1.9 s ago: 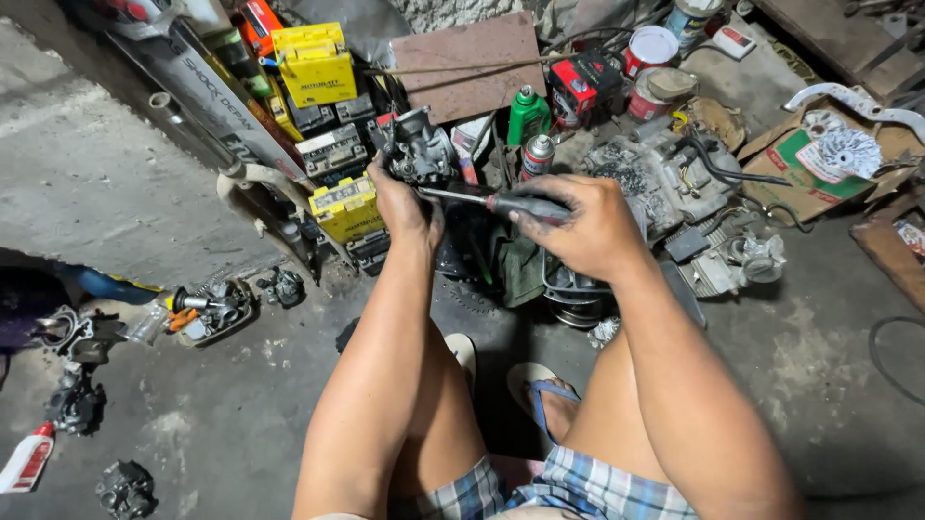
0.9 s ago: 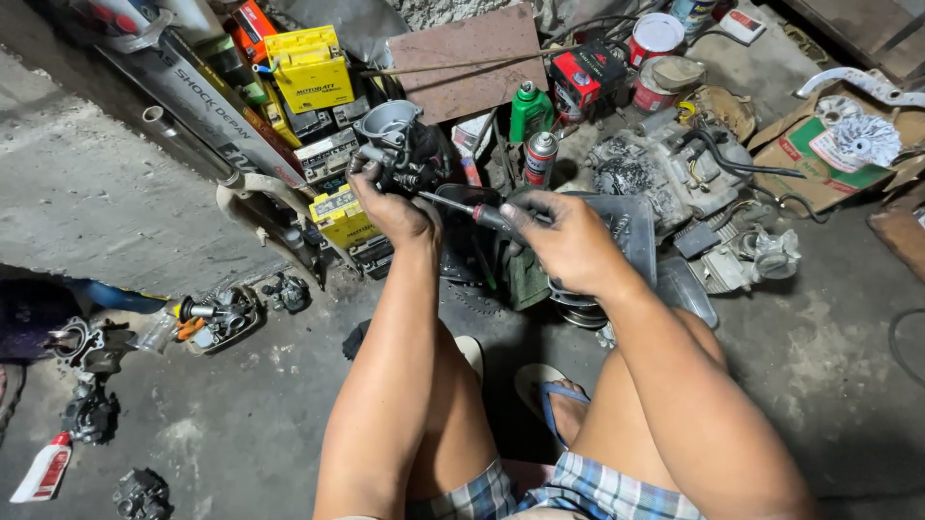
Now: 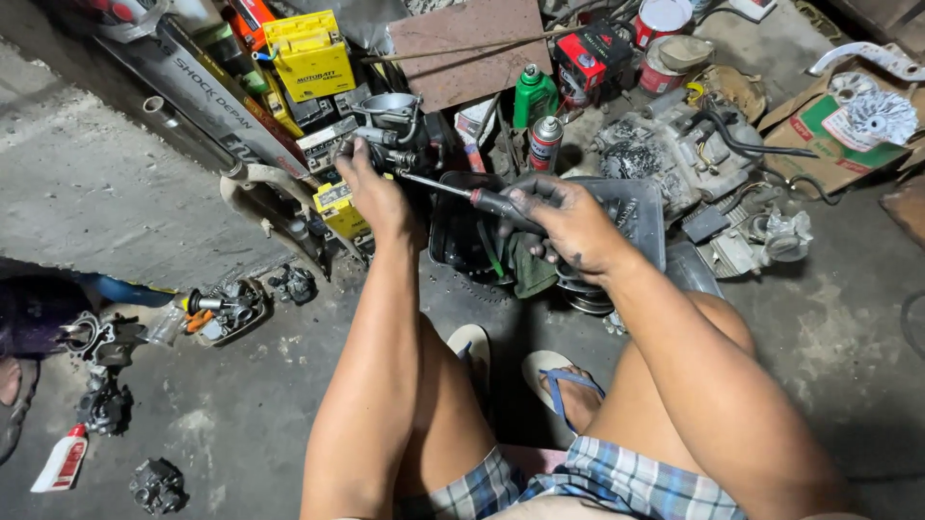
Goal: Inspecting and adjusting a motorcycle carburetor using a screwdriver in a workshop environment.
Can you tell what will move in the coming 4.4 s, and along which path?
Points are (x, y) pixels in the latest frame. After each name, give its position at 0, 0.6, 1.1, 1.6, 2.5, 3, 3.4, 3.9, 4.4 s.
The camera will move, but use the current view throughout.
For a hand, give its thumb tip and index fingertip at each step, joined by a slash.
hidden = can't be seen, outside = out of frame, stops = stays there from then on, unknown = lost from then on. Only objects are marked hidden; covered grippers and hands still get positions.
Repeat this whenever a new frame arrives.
grey metal carburetor: (384, 136) (396, 139) (397, 136) (416, 135) (431, 136) (415, 136) (406, 136) (408, 138) (404, 144)
black and red screwdriver: (478, 198) (480, 201) (479, 199) (510, 182) (532, 171) (515, 174) (513, 169) (513, 162) (509, 168)
left hand: (356, 149)/(355, 150) (367, 135)/(361, 132) (373, 143)/(357, 135) (398, 131)/(380, 126) (412, 134)/(393, 135) (399, 134)/(380, 136) (393, 134)/(374, 138) (391, 136)/(371, 141) (393, 140)/(373, 145)
right hand: (511, 196)/(504, 200) (508, 203)/(501, 200) (508, 204)/(500, 201) (549, 168)/(544, 170) (551, 171)/(568, 142) (566, 144)/(558, 154) (579, 146)/(578, 151) (555, 145)/(565, 133) (555, 151)/(562, 155)

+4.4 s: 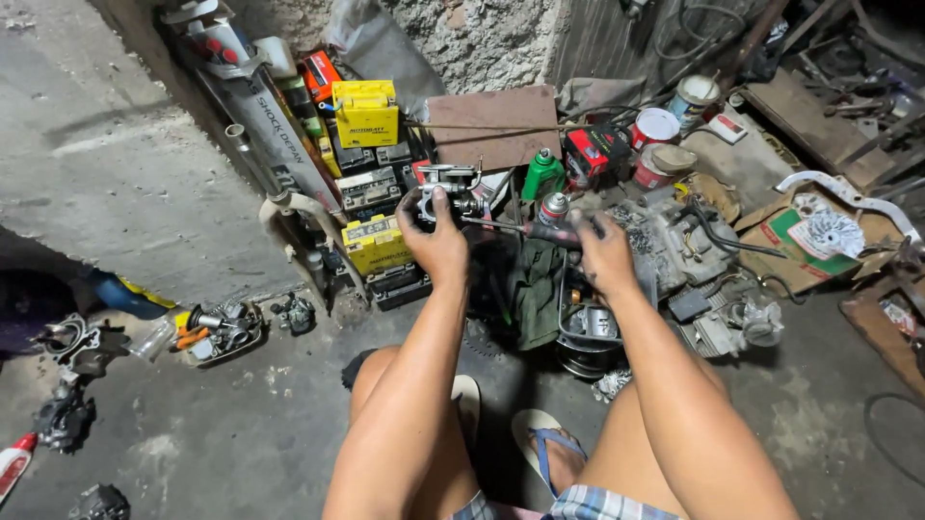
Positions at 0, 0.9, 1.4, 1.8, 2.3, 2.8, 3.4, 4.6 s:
left hand: (440, 190)/(421, 193) (434, 193)/(418, 197) (434, 193)/(421, 199) (433, 194)/(420, 201) (431, 192)/(415, 200) (433, 194)/(417, 199) (433, 195)/(416, 199) (420, 203)/(413, 199)
right hand: (573, 221)/(576, 225) (583, 221)/(575, 227) (568, 220)/(569, 221) (567, 221)/(571, 217) (570, 228)/(577, 220) (569, 220)/(578, 209) (565, 222)/(579, 210) (570, 227)/(588, 207)

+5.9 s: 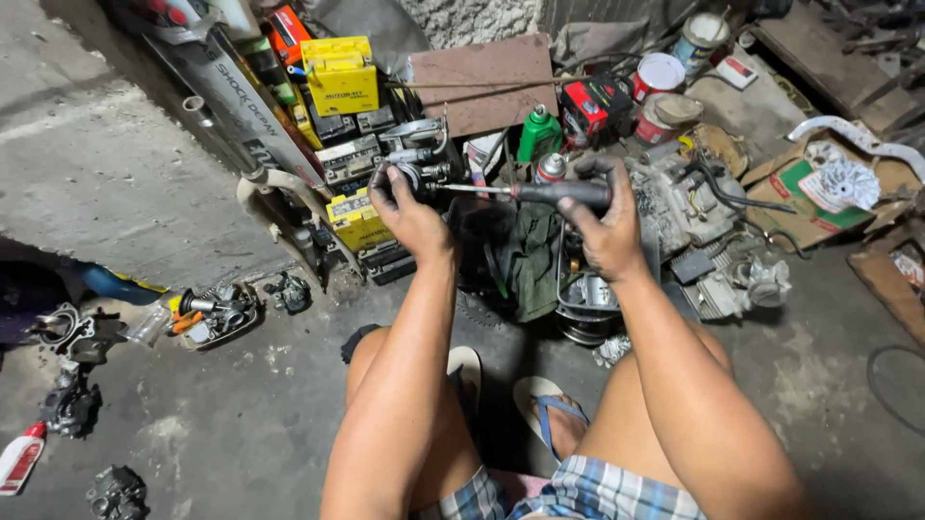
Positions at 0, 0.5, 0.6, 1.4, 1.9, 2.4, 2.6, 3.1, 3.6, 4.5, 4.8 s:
black and red screwdriver: (522, 191) (521, 194) (522, 195) (524, 192) (523, 197) (524, 199) (522, 200) (532, 195) (545, 180) (548, 184) (540, 189)
left hand: (394, 172)/(387, 165) (392, 172)/(385, 166) (392, 172)/(385, 166) (391, 174)/(386, 168) (390, 176)/(387, 171) (390, 175)/(386, 171) (389, 172)/(387, 168) (392, 176)/(392, 175) (399, 167)/(410, 174) (418, 170)/(412, 166) (422, 164)/(413, 163)
right hand: (558, 193)/(577, 166) (564, 196)/(581, 170) (573, 182)/(572, 179) (555, 198)/(580, 167) (563, 197)/(579, 172) (570, 199)/(576, 178) (558, 204)/(578, 174) (574, 179)/(593, 170) (605, 168)/(613, 172) (605, 169)/(616, 171) (594, 172)/(605, 173)

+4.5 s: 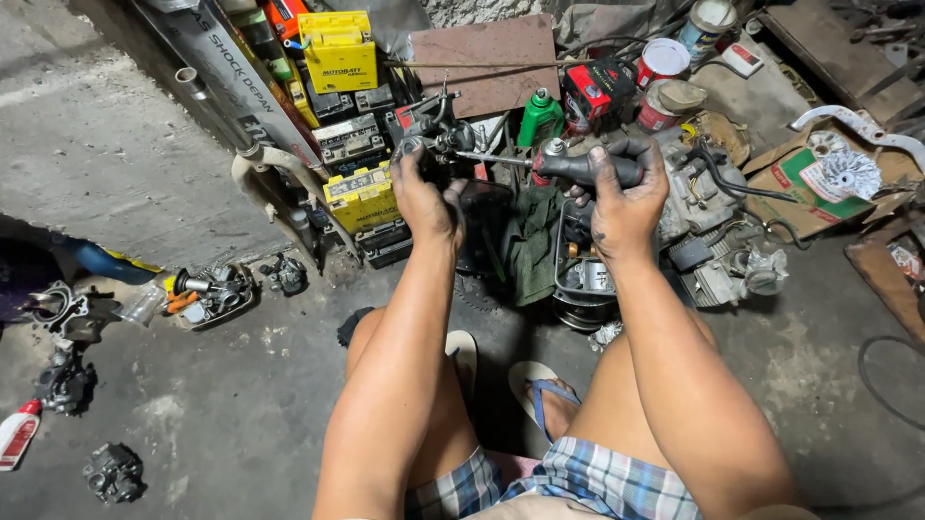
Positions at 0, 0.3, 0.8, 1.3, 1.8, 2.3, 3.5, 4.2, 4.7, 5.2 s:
grey metal carburetor: (431, 137) (434, 138) (442, 139) (440, 137) (442, 137) (442, 136) (448, 135) (449, 136) (438, 135) (436, 135)
black and red screwdriver: (548, 165) (540, 169) (528, 188) (547, 170) (547, 170) (545, 173) (552, 169) (552, 171) (546, 173) (540, 174)
left hand: (417, 147)/(411, 144) (421, 141)/(411, 141) (439, 144)/(415, 136) (426, 141)/(413, 144) (430, 139)/(412, 138) (432, 139)/(407, 132) (438, 139)/(419, 135) (437, 139)/(417, 136) (433, 139)/(409, 138) (424, 139)/(401, 134)
right hand: (607, 149)/(617, 152) (595, 152)/(606, 154) (552, 168)/(565, 160) (606, 152)/(610, 155) (611, 149)/(614, 155) (608, 144)/(601, 155) (629, 145)/(616, 164) (620, 149)/(615, 162) (613, 151)/(601, 160) (589, 158)/(595, 151)

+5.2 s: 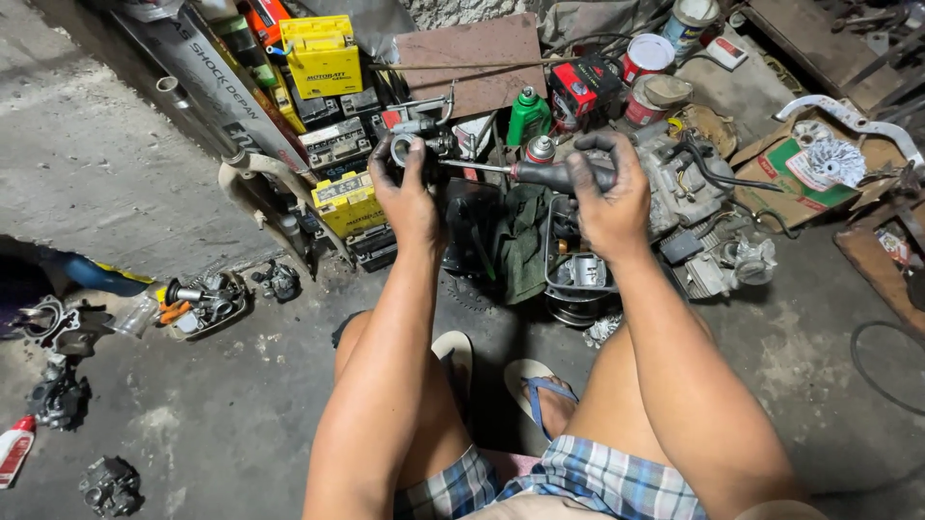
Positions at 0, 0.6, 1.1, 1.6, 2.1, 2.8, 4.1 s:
right hand: (572, 154)/(578, 147) (550, 165)/(564, 148) (564, 166)/(569, 156) (542, 169)/(560, 156) (547, 171)/(561, 148) (560, 162)/(566, 153) (550, 168)/(571, 146)

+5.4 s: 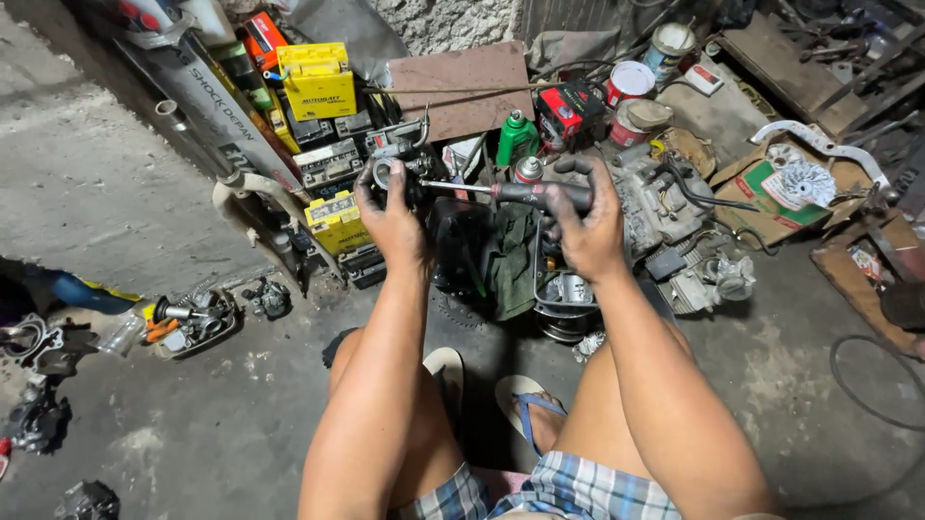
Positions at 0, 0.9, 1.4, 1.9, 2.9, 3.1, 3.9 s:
grey metal carburetor: (399, 159) (403, 161) (410, 162) (442, 164) (459, 165) (449, 165) (516, 176)
black and red screwdriver: (504, 191) (523, 178) (525, 141) (516, 164) (522, 165) (540, 157) (587, 189)
left hand: (397, 161)/(374, 160) (387, 164)/(375, 168) (393, 164)/(384, 169) (440, 168)/(409, 172) (466, 172)/(424, 170) (448, 171)/(415, 173) (489, 167)/(486, 169)
right hand: (550, 193)/(557, 172) (577, 166)/(577, 169) (556, 185)/(565, 167) (484, 190)/(493, 204) (492, 191)/(493, 206) (510, 187)/(510, 202) (565, 221)/(576, 224)

